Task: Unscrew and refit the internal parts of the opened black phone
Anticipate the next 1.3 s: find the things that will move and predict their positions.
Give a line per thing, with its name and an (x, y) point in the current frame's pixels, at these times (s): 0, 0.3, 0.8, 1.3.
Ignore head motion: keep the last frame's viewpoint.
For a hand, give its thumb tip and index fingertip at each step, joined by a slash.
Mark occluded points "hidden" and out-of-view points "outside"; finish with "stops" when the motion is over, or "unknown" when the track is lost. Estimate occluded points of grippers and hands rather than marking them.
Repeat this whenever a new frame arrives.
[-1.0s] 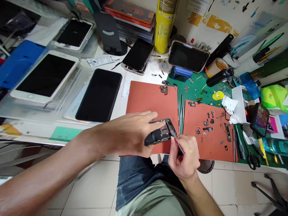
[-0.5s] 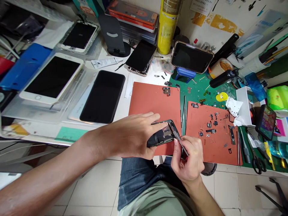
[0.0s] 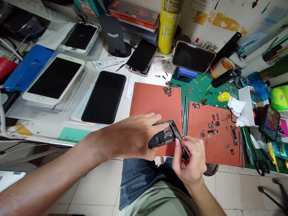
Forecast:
silver screwdriver with red cap: (183, 146) (182, 146) (183, 147) (202, 159)
right hand: (178, 142)/(180, 141) (176, 141)/(178, 141) (177, 140)/(178, 141) (193, 152)/(204, 152)

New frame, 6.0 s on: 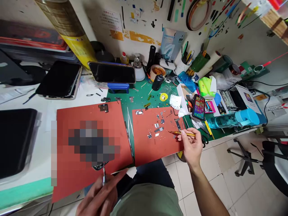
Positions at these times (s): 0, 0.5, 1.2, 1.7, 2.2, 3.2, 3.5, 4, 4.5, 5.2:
silver screwdriver with red cap: hidden (106, 172) (105, 162) (107, 166) (108, 166) (110, 168) (110, 167) (112, 167) (112, 166) (101, 188)
gold screwdriver: (182, 133) (180, 132) (144, 154) (150, 163) (150, 165) (149, 168) (149, 165) (151, 163) (149, 161) (126, 161)
right hand: (183, 132)/(187, 130) (181, 131)/(185, 130) (144, 147)/(150, 145) (148, 163)/(156, 157) (149, 167)/(154, 160) (151, 169)/(150, 162) (150, 166)/(152, 160) (150, 163)/(155, 155) (149, 161)/(154, 152) (133, 161)/(115, 159)

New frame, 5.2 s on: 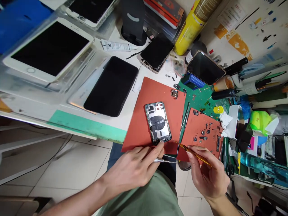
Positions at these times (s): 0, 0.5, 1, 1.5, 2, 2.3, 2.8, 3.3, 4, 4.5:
silver screwdriver with red cap: (159, 160) (165, 154) (167, 155) stops
gold screwdriver: (194, 154) (184, 145) (184, 144) (179, 141) (173, 137) (172, 137) (174, 139) (172, 137) (172, 138) (176, 141)
left hand: (153, 159)/(161, 153) (157, 153)/(158, 153) stops
right hand: (189, 155)/(198, 150) (184, 148)/(185, 141) (183, 146)/(182, 142) (182, 145)/(178, 138) (180, 141)/(174, 137) (181, 143)/(173, 134) (179, 142)/(171, 138) (179, 141)/(172, 138) (180, 141)/(172, 138) (180, 141)/(175, 139)

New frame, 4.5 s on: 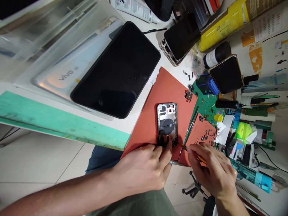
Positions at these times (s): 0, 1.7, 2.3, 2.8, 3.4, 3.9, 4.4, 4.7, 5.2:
opened black phone housing: (167, 124) (171, 129) (171, 129) (171, 129) (171, 129) (171, 129) (172, 127) (171, 122) (174, 125)
silver screwdriver with red cap: (174, 163) hidden (183, 193) (183, 181) (187, 172) (196, 133) (198, 135) (223, 194) (215, 180)
gold screwdriver: (194, 154) (213, 151) (217, 156) stops
right hand: (193, 152)/(189, 149) (216, 155)/(211, 150) (182, 198)/(176, 188) (181, 201)/(170, 193) (186, 181)/(180, 175) (197, 138)/(189, 142) (202, 145)/(193, 144) (221, 198)/(225, 198) (212, 178)/(219, 178)

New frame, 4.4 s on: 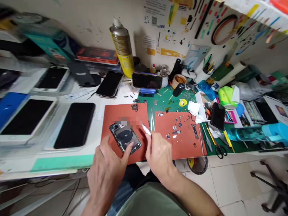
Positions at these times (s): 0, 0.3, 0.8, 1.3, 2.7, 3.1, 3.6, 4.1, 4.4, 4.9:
opened black phone housing: (125, 137) (127, 134) (128, 134) (129, 139) (122, 144) stops
silver screwdriver with red cap: (147, 130) (189, 169) (196, 161) (189, 154) (180, 169) (182, 173) (182, 173) (181, 170) (178, 167) (175, 166)
left hand: (133, 142)/(108, 135) (140, 136)/(116, 127) (136, 139)/(122, 125) (131, 146)/(127, 132) (154, 166)/(157, 169) (154, 168)/(157, 172) (153, 168)/(157, 172) (155, 169)/(156, 173) (156, 170)/(155, 175) (155, 174)/(150, 172)
right hand: (151, 136)/(150, 140) (189, 174)/(191, 171) (191, 160)/(201, 157) (183, 154)/(194, 150) (178, 164)/(187, 163) (177, 169)/(189, 167) (176, 171)/(187, 167) (176, 169)/(185, 164) (175, 166)/(183, 161) (174, 165)/(182, 159)

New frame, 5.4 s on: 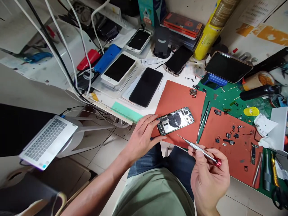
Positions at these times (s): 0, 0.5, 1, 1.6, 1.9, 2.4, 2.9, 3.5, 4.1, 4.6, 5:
silver screwdriver with red cap: (202, 151) (191, 147) (191, 148) (191, 147) (191, 147) (190, 147) (190, 147) hidden hidden hidden (183, 142)
left hand: (164, 136)/(161, 121) (163, 132)/(165, 119) (165, 135)/(165, 122) (164, 134)/(166, 122) (164, 135)/(165, 122) (163, 131)/(163, 120) stops
right hand: (199, 151)/(207, 151) (185, 146)/(196, 148) (185, 146)/(196, 148) (184, 146)/(195, 147) (184, 146)/(195, 147) (183, 144)/(193, 146) (181, 145)/(192, 146) unknown

